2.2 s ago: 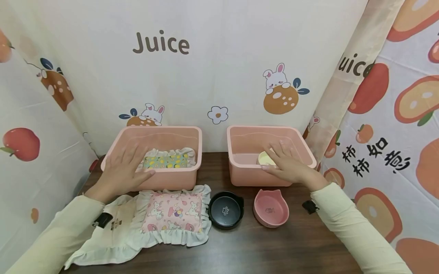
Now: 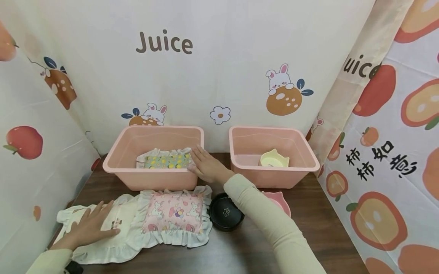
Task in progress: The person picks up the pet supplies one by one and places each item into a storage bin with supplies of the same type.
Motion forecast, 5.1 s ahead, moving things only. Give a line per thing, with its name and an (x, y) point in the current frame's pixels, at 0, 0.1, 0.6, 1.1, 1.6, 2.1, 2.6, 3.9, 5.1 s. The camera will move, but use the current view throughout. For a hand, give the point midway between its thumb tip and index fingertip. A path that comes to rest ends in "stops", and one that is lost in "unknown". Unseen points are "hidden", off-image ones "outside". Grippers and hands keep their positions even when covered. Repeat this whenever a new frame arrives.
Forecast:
cream ruffled pillow with bear prints: (104, 231) (104, 231) (102, 230) (101, 231) (95, 229) (81, 225) (73, 215) (119, 146) (153, 150)
left hand: (113, 214) (113, 218) (117, 224) (117, 225) (107, 222) (93, 218) (84, 209) (129, 142) (166, 149)

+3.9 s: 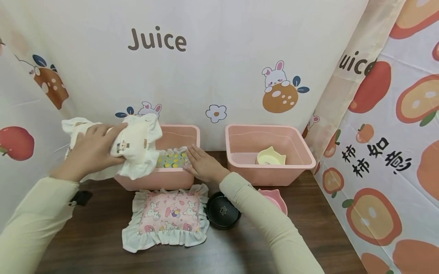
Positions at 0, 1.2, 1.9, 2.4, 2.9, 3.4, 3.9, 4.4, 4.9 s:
cream ruffled pillow with bear prints: (112, 146) (147, 150) (154, 155) stops
left hand: (122, 142) (161, 148) (166, 156) (168, 157) (170, 156) (169, 157) (167, 154) (158, 151) (150, 159)

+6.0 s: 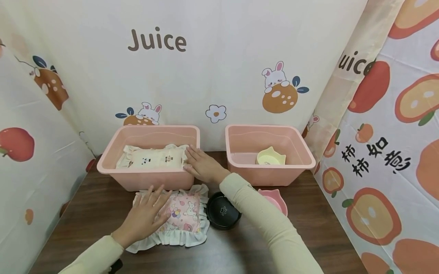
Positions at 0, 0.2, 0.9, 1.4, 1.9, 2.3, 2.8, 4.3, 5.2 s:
pink bunny pillow with white ruffles: (170, 215) (170, 215) (170, 215) (170, 215) (170, 216) (169, 216) (167, 216) (130, 214) (123, 165)
left hand: (169, 205) (173, 211) (174, 215) (175, 215) (176, 216) (176, 216) (175, 215) (137, 210) (129, 164)

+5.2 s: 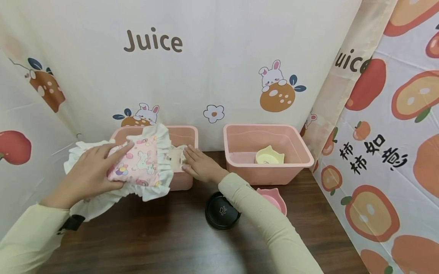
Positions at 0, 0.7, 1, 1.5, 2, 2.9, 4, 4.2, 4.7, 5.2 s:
pink bunny pillow with white ruffles: (121, 166) (137, 138) (141, 138) (147, 142) (153, 149) (155, 154) stops
left hand: (127, 166) (141, 136) (146, 136) (153, 141) (157, 150) (164, 157) unknown
right hand: (182, 160) (182, 160) (182, 160) (182, 161) (182, 160) (182, 160) (182, 160) (182, 160) (182, 160) (191, 158)

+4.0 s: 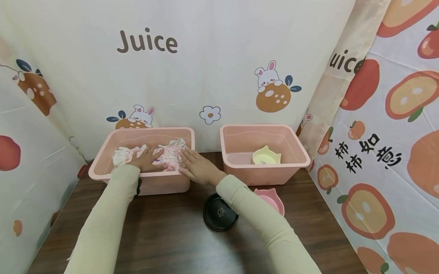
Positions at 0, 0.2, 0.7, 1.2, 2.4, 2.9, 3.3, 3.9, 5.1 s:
right hand: (179, 162) (179, 162) (178, 162) (188, 160) (235, 217) (236, 226) (234, 227) (229, 226) (220, 232)

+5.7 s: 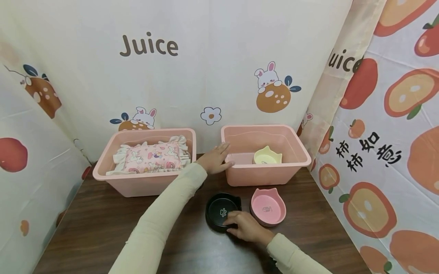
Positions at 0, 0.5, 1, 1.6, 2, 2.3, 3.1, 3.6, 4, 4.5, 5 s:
black cat-ear pet bowl: (223, 212) (228, 213) (243, 202) (255, 175) (259, 156) (257, 146) (247, 146) (242, 151) (239, 154) (237, 157) (236, 158)
right hand: (224, 232) (232, 232) (249, 226) (261, 198) (263, 176) (258, 162) (246, 153) (243, 156) (242, 159) (240, 161) (240, 163)

